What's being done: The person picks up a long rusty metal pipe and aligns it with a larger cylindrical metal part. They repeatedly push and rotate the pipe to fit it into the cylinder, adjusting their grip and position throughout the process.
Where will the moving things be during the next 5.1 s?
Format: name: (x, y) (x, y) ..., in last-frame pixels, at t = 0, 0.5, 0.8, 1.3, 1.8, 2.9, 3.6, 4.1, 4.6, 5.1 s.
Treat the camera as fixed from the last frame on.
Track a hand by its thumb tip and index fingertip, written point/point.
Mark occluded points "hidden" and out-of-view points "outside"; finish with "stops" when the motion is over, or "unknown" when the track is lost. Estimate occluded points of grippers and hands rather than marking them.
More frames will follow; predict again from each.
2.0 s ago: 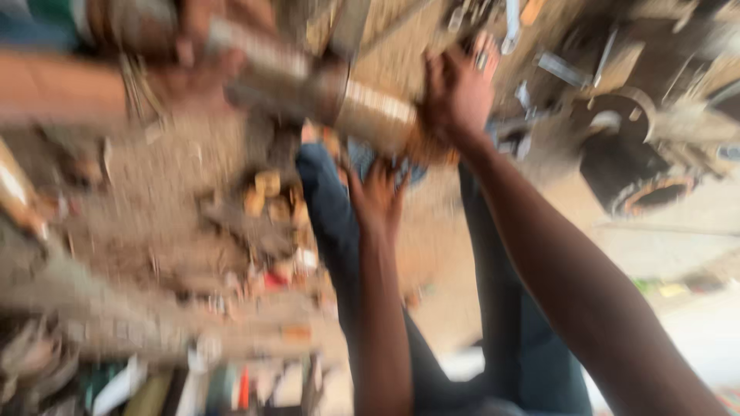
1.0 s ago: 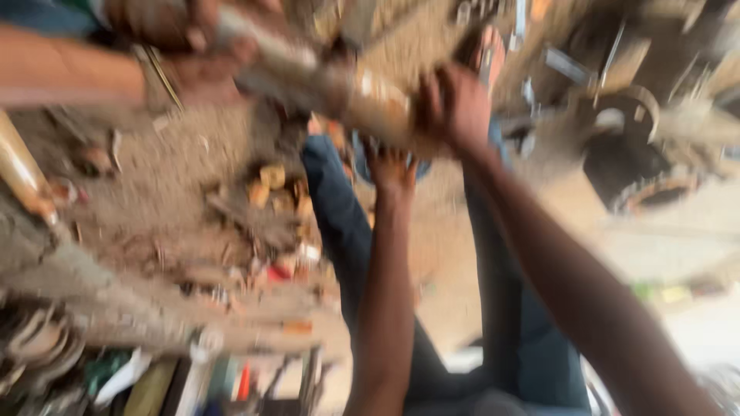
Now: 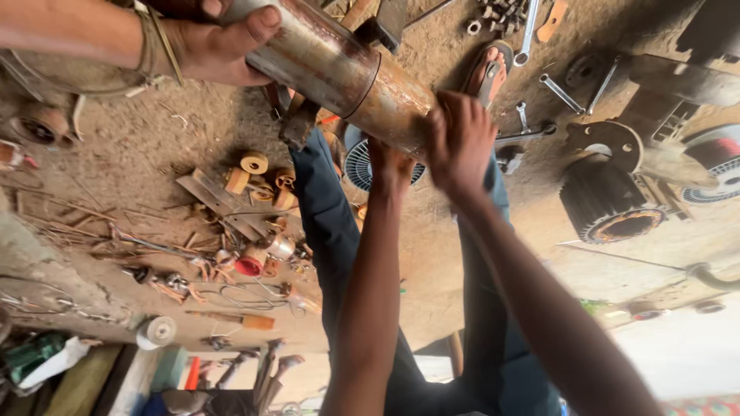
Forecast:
rusty metal pipe: (395, 106) (387, 97) (395, 112) (376, 91) (383, 109) (386, 103) (392, 102) (383, 109) (382, 90) (383, 101)
left hand: (368, 115)/(393, 99) (374, 106)/(399, 84) (384, 136)/(399, 116) (375, 103)/(396, 83) (376, 124)/(391, 103) (368, 113)/(383, 90) (373, 99)/(396, 75) (376, 144)/(388, 123) (367, 110)/(393, 85) (369, 122)/(399, 98)
right hand: (434, 96)/(441, 84) (433, 84)/(431, 82) (434, 70)/(439, 106) (421, 103)/(431, 79) (420, 69)/(421, 100) (418, 70)/(418, 92) (424, 100)/(435, 81) (421, 75)/(425, 102) (414, 86)/(423, 73) (420, 79)/(426, 90)

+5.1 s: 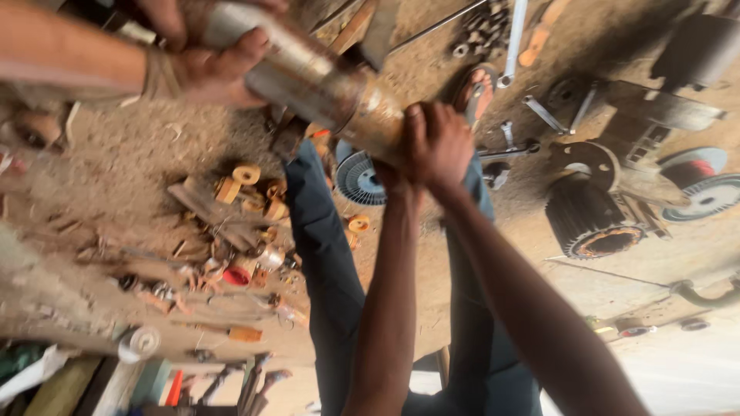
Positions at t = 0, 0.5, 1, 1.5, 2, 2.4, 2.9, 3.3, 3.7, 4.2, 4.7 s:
rusty metal pipe: (379, 122) (392, 132) (388, 128) (381, 122) (373, 130) (376, 120) (381, 120) (389, 114) (375, 105) (393, 80) (399, 74)
left hand: (364, 141)/(395, 119) (364, 156)/(380, 133) (357, 155)/(378, 130) (348, 149)/(367, 127) (343, 156)/(364, 140) (347, 150)/(371, 132) (352, 150)/(378, 134) (341, 147)/(369, 136) (348, 162)/(348, 149) (370, 154)/(371, 136) (375, 124)/(374, 104)
right hand: (416, 105)/(421, 114) (418, 94)/(432, 114) (425, 100)/(433, 140) (417, 105)/(415, 93) (406, 111)/(415, 125) (413, 100)/(413, 109) (415, 98)/(419, 118) (416, 100)/(418, 73) (406, 66)/(391, 95) (444, 42)/(423, 70) (442, 41)/(409, 66)

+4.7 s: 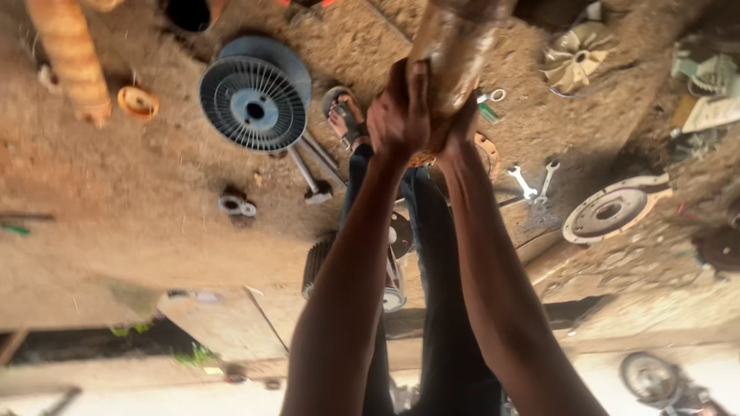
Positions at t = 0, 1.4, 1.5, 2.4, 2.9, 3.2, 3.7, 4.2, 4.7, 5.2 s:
rusty metal pipe: (451, 67) (436, 69) (442, 68) (442, 93) (444, 88) (452, 85) (454, 86) (446, 91) (424, 88) (422, 94)
left hand: (431, 76)/(415, 58) (427, 84)/(386, 67) (427, 82)/(391, 67) (393, 70)/(414, 68) (392, 72)/(408, 79) (416, 53)/(441, 59) (410, 81)/(443, 64) (416, 78)/(433, 62) (394, 105)/(383, 86) (373, 64)/(387, 69)
right hand: (480, 87)/(434, 70) (471, 89)/(426, 81) (471, 90)/(424, 85) (405, 128)/(469, 100) (415, 130)/(456, 103) (392, 131)/(490, 106) (402, 125)/(495, 102) (398, 127)/(489, 101) (428, 162)/(428, 106) (404, 155)/(444, 97)

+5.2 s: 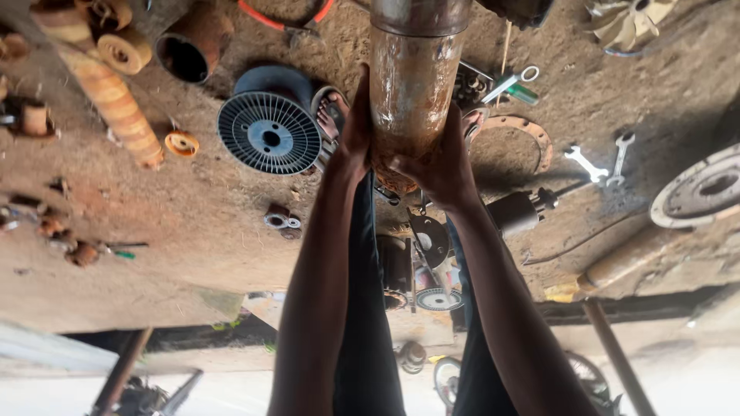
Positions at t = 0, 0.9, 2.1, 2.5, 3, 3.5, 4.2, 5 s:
rusty metal pipe: (412, 97) (421, 111) (426, 90) (425, 79) (437, 81) (445, 104) (433, 84) (410, 88)
left hand: (358, 74)/(382, 72) (374, 70)/(403, 61) (383, 90)/(388, 91) (374, 74)/(395, 75) (402, 49)/(443, 63) (399, 64)/(447, 61) (387, 89)/(420, 38) (374, 97)/(353, 70)
right hand: (391, 164)/(435, 98) (373, 138)/(441, 95) (460, 98)/(415, 88) (457, 96)/(442, 93) (371, 131)/(477, 91) (366, 126)/(474, 97) (376, 118)/(463, 83) (410, 148)/(418, 92)

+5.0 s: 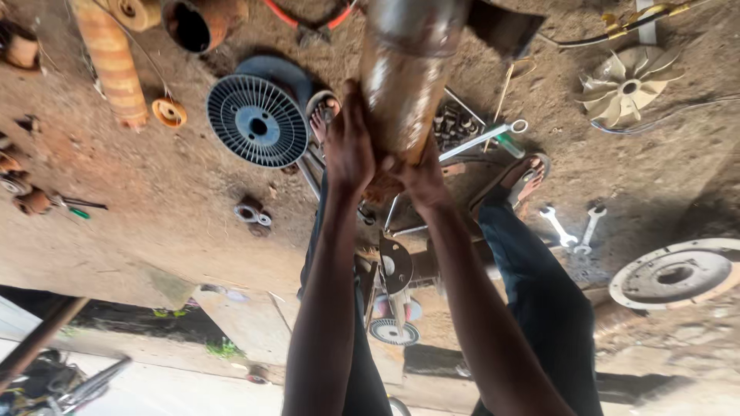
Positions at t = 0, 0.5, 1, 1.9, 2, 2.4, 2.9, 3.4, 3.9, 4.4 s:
rusty metal pipe: (402, 106) (414, 95) (418, 89) (427, 83) (432, 78) (423, 86) (425, 112) (417, 82) (415, 106) (423, 88)
left hand: (364, 107)/(349, 76) (383, 111)/(347, 96) (368, 100)/(365, 95) (367, 84)/(388, 95) (365, 86)/(382, 89) (367, 108)/(355, 92) (288, 132)/(315, 112) (390, 129)/(368, 109) (378, 136)/(362, 108) (402, 116)/(390, 102)
right hand: (390, 166)/(411, 114) (439, 89)/(406, 94) (461, 105)/(414, 102) (462, 109)/(416, 91) (469, 117)/(422, 103) (459, 94)/(412, 101) (448, 82)/(403, 100) (471, 55)/(424, 73) (475, 41)/(505, 24) (467, 18)/(508, 16)

